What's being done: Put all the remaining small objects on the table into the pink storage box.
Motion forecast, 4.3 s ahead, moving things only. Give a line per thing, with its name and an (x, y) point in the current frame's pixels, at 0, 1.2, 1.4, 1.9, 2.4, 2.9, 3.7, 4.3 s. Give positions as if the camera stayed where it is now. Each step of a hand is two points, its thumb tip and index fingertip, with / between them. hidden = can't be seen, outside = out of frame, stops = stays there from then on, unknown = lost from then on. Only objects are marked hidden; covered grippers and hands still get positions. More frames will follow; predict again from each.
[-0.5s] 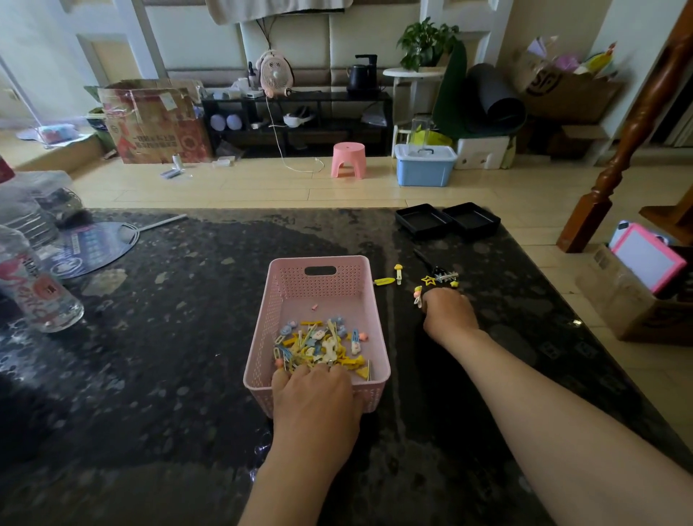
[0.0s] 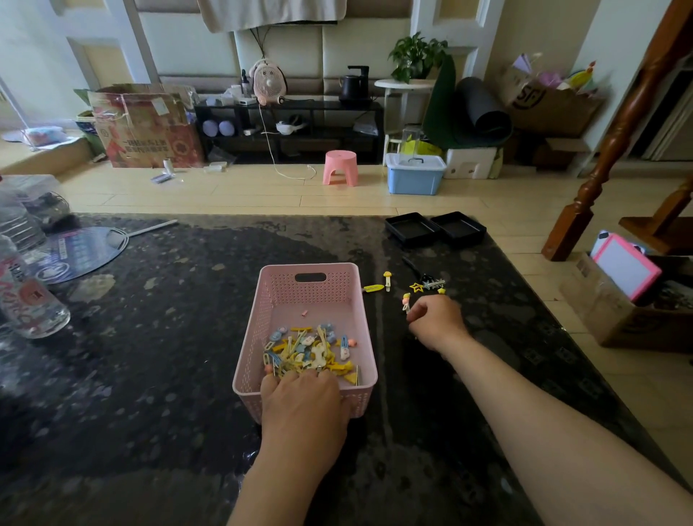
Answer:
grey hair clip with yellow charm: (434, 284) (434, 284) (433, 292) (429, 311) (430, 312) hidden hidden hidden
right hand: (417, 325)/(406, 322) (393, 304)/(411, 279) (411, 308)/(411, 303) (438, 303)/(434, 306) (419, 315)/(425, 307) (414, 292)/(406, 288) (386, 304)/(389, 272) (380, 304)/(379, 305)

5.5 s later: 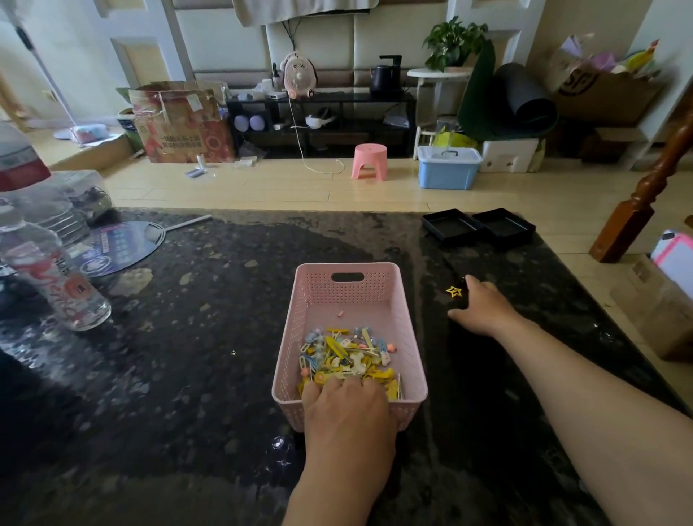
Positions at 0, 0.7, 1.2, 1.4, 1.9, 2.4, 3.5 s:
long black hair clip: (455, 272) (455, 272) (455, 272) (455, 272) (455, 272) (455, 272) (415, 287)
right hand: (448, 312)/(469, 276) (453, 326)/(446, 322) (382, 298)/(374, 299) (416, 285)/(412, 261) (450, 325)/(455, 314) (457, 303)/(456, 277) (418, 304)/(420, 295)

